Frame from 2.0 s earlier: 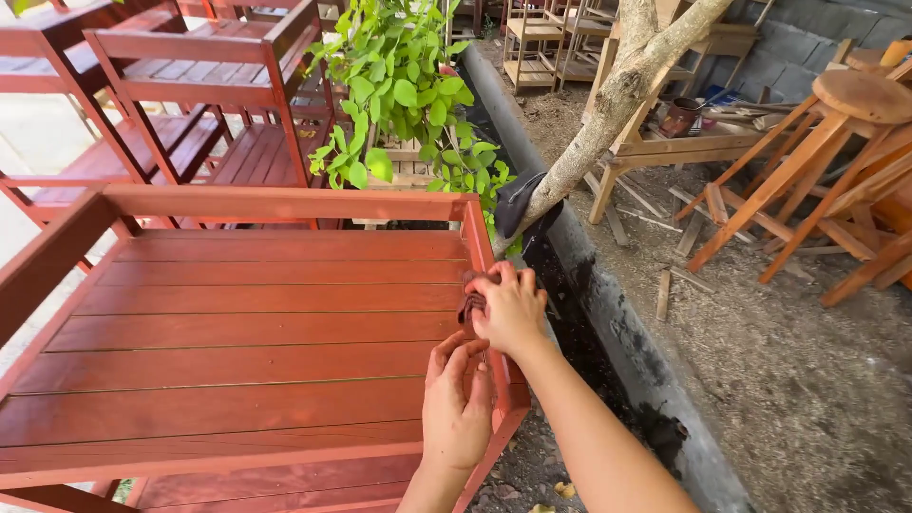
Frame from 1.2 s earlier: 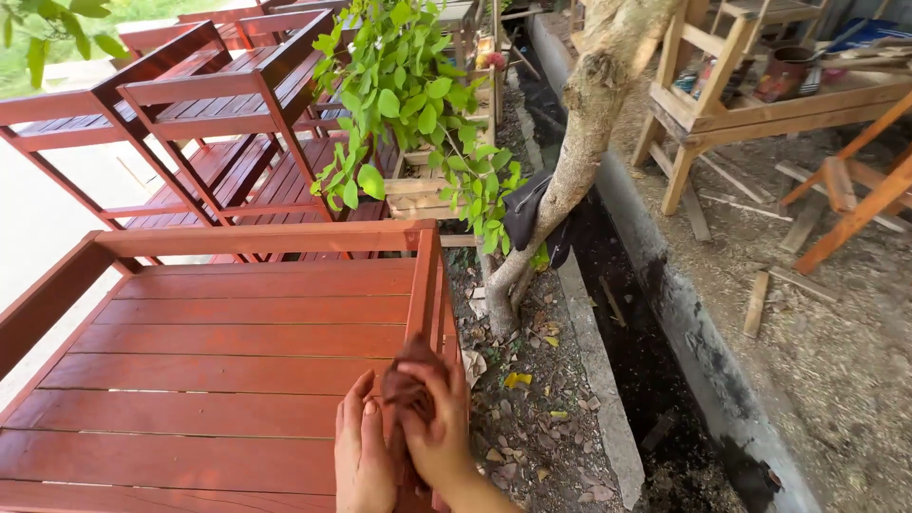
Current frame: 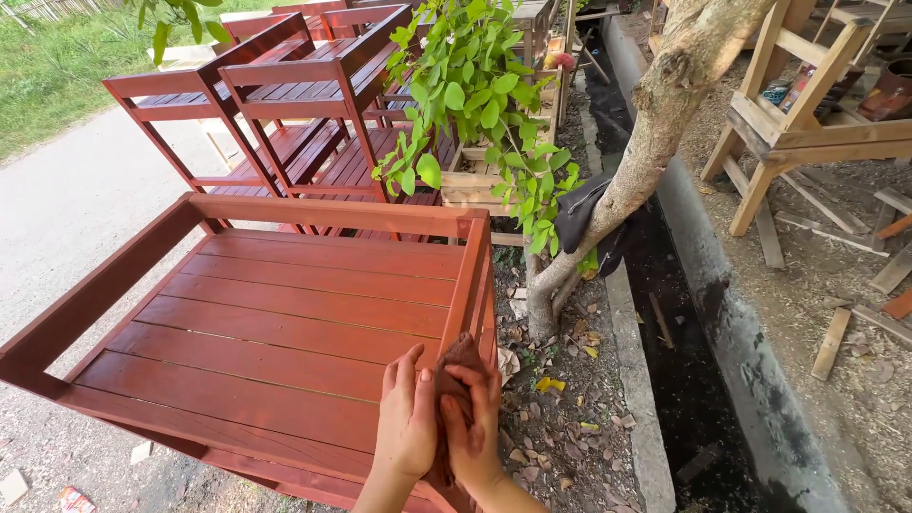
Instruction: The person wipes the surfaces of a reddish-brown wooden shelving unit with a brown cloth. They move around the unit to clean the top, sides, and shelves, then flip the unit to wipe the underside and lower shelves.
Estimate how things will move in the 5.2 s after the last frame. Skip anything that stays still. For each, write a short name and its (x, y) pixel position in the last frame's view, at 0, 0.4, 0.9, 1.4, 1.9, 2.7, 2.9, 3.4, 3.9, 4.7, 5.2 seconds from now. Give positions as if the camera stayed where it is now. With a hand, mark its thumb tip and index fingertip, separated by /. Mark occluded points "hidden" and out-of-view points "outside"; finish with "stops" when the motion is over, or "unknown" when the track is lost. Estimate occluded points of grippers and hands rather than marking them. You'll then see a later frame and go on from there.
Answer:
brown cloth: (457, 378) (478, 233) (449, 348) (467, 271) (484, 216) (495, 245) (407, 284) (159, 405) (9, 324) (190, 223) (222, 212)
left hand: (421, 369)/(417, 344) (400, 395)/(389, 367) (366, 420)/(361, 394) (365, 359)/(359, 357) (378, 347)/(372, 336) (298, 380)/(304, 361) (229, 432)/(244, 408) (162, 452)/(143, 399) outside (117, 224)/(132, 206) (167, 220)/(174, 204)
right hand: (444, 387)/(451, 360) (473, 231)/(478, 219) (427, 363)/(444, 326) (460, 261)/(466, 244) (488, 179)/(487, 183) (492, 211)/(489, 205) (414, 248)/(413, 234) (172, 369)/(174, 364) (12, 344)/(13, 318) (192, 244)/(188, 239) (222, 232)/(219, 220)

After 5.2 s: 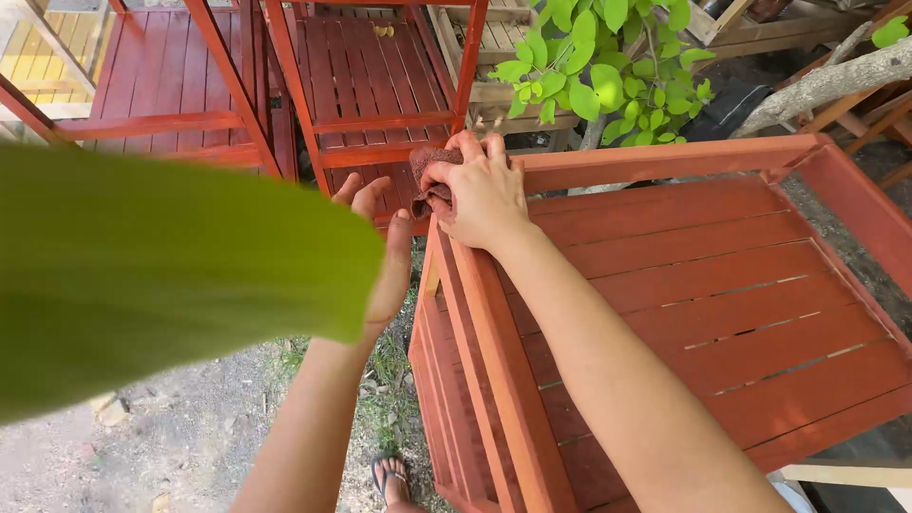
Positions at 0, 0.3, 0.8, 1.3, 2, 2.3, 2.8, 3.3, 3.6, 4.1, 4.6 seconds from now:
brown cloth: (433, 178) (424, 164) (517, 114) (463, 205) (506, 329) (553, 471) (493, 247) (555, 448) outside outside outside
left hand: (402, 214)/(380, 178) (403, 147)/(401, 129) (461, 95)/(469, 91) (501, 139)/(514, 138) (507, 156)/(525, 156) (457, 171)/(476, 167) (441, 164)/(461, 162) (496, 183)/(513, 181) (499, 190)/(518, 187) (461, 151)/(479, 142) (478, 169)/(496, 163)
right hand: (441, 212)/(430, 193) (429, 182)/(425, 168) (509, 125)/(515, 111) (441, 224)/(455, 199) (452, 350)/(453, 328) (498, 496)/(498, 456) (436, 259)/(445, 247) (487, 463)/(491, 443) outside outside outside

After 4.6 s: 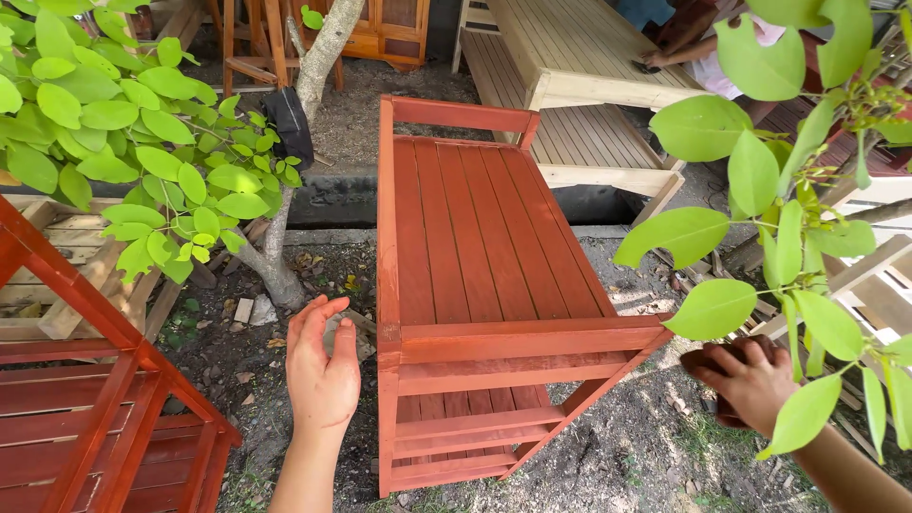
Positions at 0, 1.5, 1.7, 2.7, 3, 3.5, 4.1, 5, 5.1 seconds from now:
brown cloth: (730, 373) (390, 285) (394, 256) (398, 185) (403, 185) (386, 142) (381, 125) (405, 205) (405, 225)
left hand: (346, 322)/(343, 303) (332, 324)/(333, 309) (324, 303)/(325, 291) (326, 188)/(330, 185) (337, 171)/(342, 167) (356, 143)/(360, 140) (367, 104)/(373, 103) (382, 118)/(392, 119) (384, 114)/(392, 113)
right hand: (720, 391)/(690, 368) (375, 267)/(372, 234) (378, 238)/(372, 208) (385, 173)/(394, 144) (395, 172)/(403, 145) (383, 134)/(393, 111) (381, 130)/(387, 117) (377, 213)/(383, 205) (375, 231)/(383, 224)

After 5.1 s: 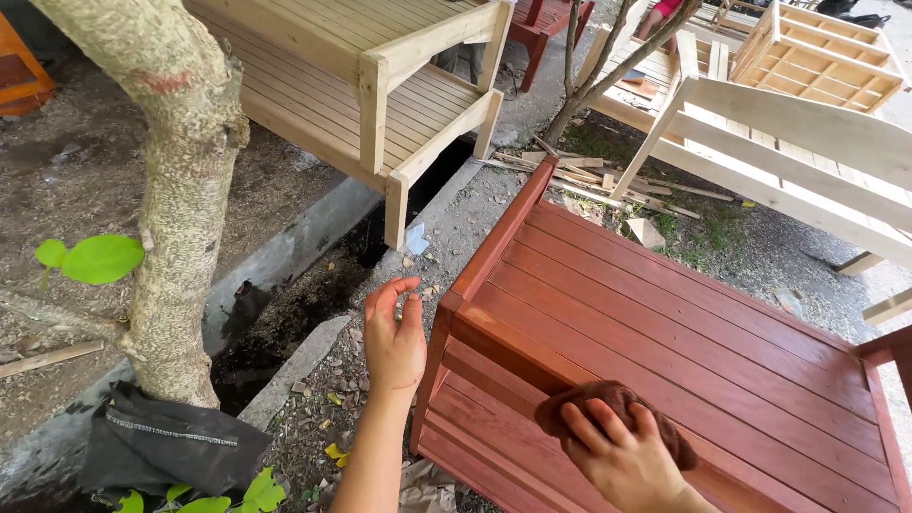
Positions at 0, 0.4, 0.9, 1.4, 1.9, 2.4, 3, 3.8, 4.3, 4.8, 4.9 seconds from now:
brown cloth: (613, 418) (506, 359) (504, 364) (457, 330) (494, 350) (484, 346) (478, 345) (524, 374) (451, 303) (703, 488) outside
left hand: (415, 294)/(415, 281) (410, 305)/(413, 291) (443, 290)/(443, 276) (437, 275)/(437, 260) (440, 281)/(439, 269) (430, 262)/(430, 248) (439, 272)/(435, 258) (446, 285)/(445, 269) (453, 290)/(452, 275) (613, 342)/(614, 324) (641, 368)/(640, 351)
right hand: (581, 458)/(565, 435) (450, 383)/(443, 358) (514, 383)/(499, 347) (455, 313)/(455, 274) (492, 379)/(495, 317) (497, 356)/(490, 309) (484, 363)/(488, 304) (536, 397)/(526, 341) (449, 337)/(444, 297) outside/(698, 464) outside

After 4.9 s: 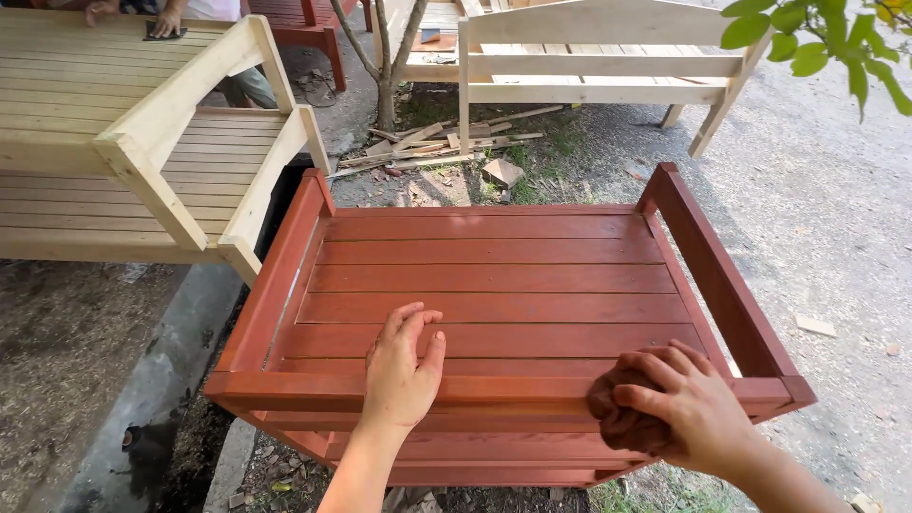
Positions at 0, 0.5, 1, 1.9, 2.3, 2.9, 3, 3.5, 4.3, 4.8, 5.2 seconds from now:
brown cloth: (627, 408) (718, 417) (426, 390) (520, 413) (472, 419) (790, 426) (738, 424) (672, 416) (786, 409) (776, 439) (736, 439)
left hand: (437, 335)/(435, 318) (449, 314)/(448, 298) (367, 300)/(372, 287) (390, 319)/(400, 303) (439, 348)/(448, 335) (541, 375)/(547, 359) (555, 365)/(564, 349) (623, 356)/(631, 352) (731, 412)/(749, 382) (733, 409)/(748, 384) (744, 413)/(758, 394)
right hand: (641, 437)/(612, 390) (725, 438)/(700, 392) (373, 432)/(366, 415) (496, 429)/(489, 427) (449, 417)/(443, 424) (817, 396)/(823, 403) (748, 400)/(769, 414) (700, 394)/(731, 408) (803, 391)/(840, 403) (792, 407)/(806, 414) (746, 419)/(778, 415)

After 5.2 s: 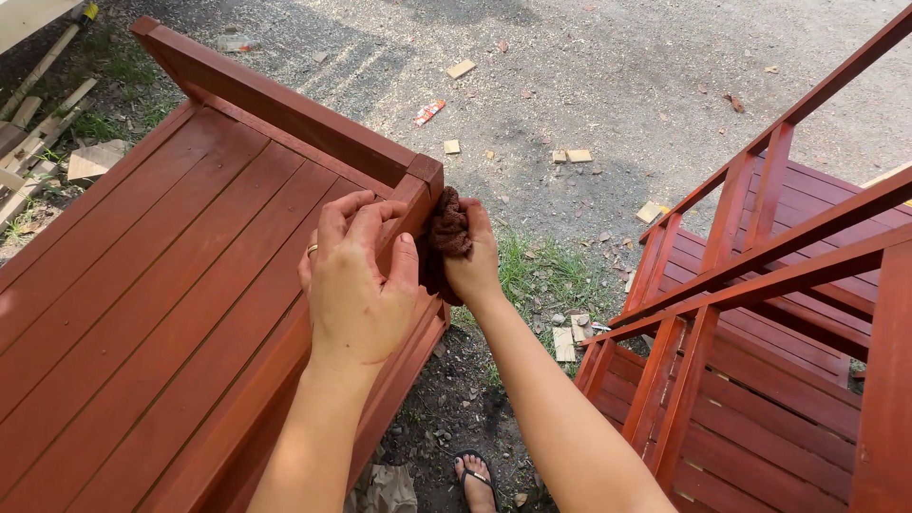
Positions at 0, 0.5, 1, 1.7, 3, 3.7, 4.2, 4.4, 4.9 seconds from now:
brown cloth: (445, 239) (450, 211) (437, 241) (388, 225) (313, 439) (193, 381) (94, 317) (44, 289) outside
reddish-brown wooden shelving unit: (142, 328) (142, 328) (142, 328) (142, 328) (142, 328) (142, 328) (15, 313) outside outside
left hand: (406, 239)/(402, 209) (380, 234)/(376, 208) (367, 251)/(361, 225) (295, 276)/(291, 247) outside/(64, 493) outside (110, 428)/(111, 429) (44, 390)/(59, 392) outside
right hand: (436, 218)/(448, 192) (470, 200)/(464, 163) (445, 208)/(450, 187) (372, 251)/(383, 227) (321, 448)/(326, 415) (217, 379)/(202, 351) (119, 307)/(92, 277) (56, 272)/(29, 239) outside

